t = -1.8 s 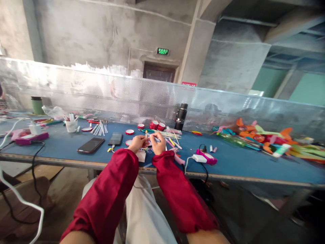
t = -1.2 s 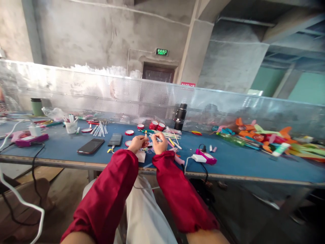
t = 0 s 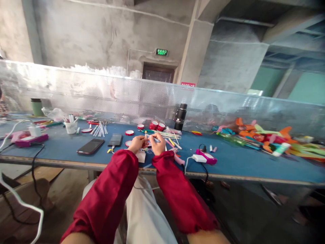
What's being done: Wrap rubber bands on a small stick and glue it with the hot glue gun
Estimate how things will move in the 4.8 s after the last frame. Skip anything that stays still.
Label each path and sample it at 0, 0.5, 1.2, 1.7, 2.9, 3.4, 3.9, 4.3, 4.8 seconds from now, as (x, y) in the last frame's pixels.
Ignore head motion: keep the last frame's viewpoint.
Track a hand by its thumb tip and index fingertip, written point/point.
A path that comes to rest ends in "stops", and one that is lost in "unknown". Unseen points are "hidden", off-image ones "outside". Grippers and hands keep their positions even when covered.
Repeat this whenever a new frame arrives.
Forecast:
small white stick with yellow tip: (146, 136) (146, 135) (144, 133) (145, 132) (151, 131) (151, 133) (153, 131) (153, 130) (149, 129)
left hand: (148, 138)/(148, 140) (149, 137)/(148, 139) (147, 135)/(146, 136) (148, 136)/(148, 138) (126, 139)/(114, 134) (155, 125)/(152, 113) (142, 130)/(143, 132) (146, 152)/(145, 154) (148, 134)/(149, 136)
right hand: (152, 135)/(151, 139) (155, 133)/(153, 133) (146, 139)/(149, 137) (148, 138)/(150, 136) (152, 136)/(153, 133) (152, 136)/(153, 134) (154, 136)/(154, 133) (154, 136)/(155, 132) (151, 135)/(153, 134)

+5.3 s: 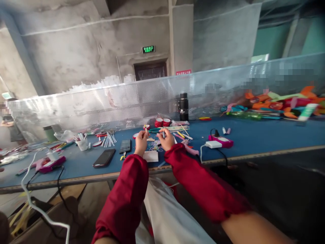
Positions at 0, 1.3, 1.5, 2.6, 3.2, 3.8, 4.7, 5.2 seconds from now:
small white stick with yellow tip: (146, 131) (151, 136) (150, 135) (151, 136) (149, 135) stops
blue-gray pen: (163, 135) (167, 132) (172, 128) (171, 135) (161, 131) (156, 136) (158, 142) (157, 134)
left hand: (148, 132)/(148, 135) (154, 139)/(154, 140) (155, 138)/(154, 141) stops
right hand: (158, 134)/(159, 133) (162, 127)/(161, 128) (167, 125)/(165, 131) (167, 134)/(166, 132) (162, 137)/(158, 135) (156, 142)/(154, 134) (159, 138)/(160, 142) (159, 140)/(161, 138)

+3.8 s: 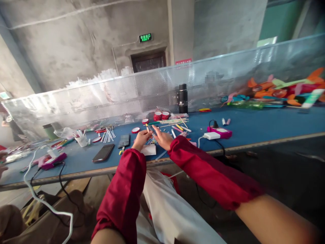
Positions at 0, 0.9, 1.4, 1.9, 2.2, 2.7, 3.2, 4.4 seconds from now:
blue-gray pen: (154, 130) (156, 135) (155, 128) (172, 119) (175, 122) (166, 123) (174, 118) (160, 129)
right hand: (154, 136)/(152, 128) (157, 132)/(158, 135) (157, 134)/(159, 132) (174, 126)/(175, 126) (176, 129)/(178, 129) (167, 127)/(168, 127) (174, 122)/(175, 122) (151, 134)/(154, 136)

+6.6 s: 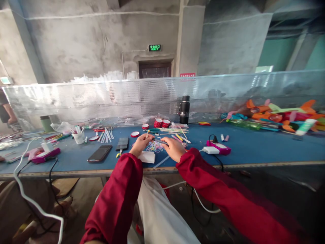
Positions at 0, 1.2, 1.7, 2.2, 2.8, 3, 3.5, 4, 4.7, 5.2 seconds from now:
pink pen: hidden hidden hidden hidden (159, 135) (156, 142) (159, 143) (157, 140) (165, 143) (160, 137)

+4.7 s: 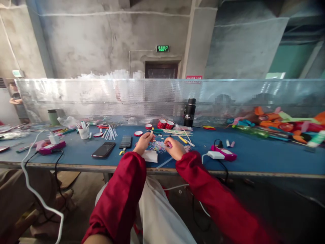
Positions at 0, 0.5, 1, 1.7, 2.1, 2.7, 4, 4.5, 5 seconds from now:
pink pen: (169, 144) (164, 138) (163, 143) stops
left hand: (155, 134)/(154, 137) (159, 138)/(156, 141) (161, 140)/(156, 142) stops
right hand: (167, 147)/(165, 143) (163, 135)/(161, 132) (159, 140)/(160, 142) stops

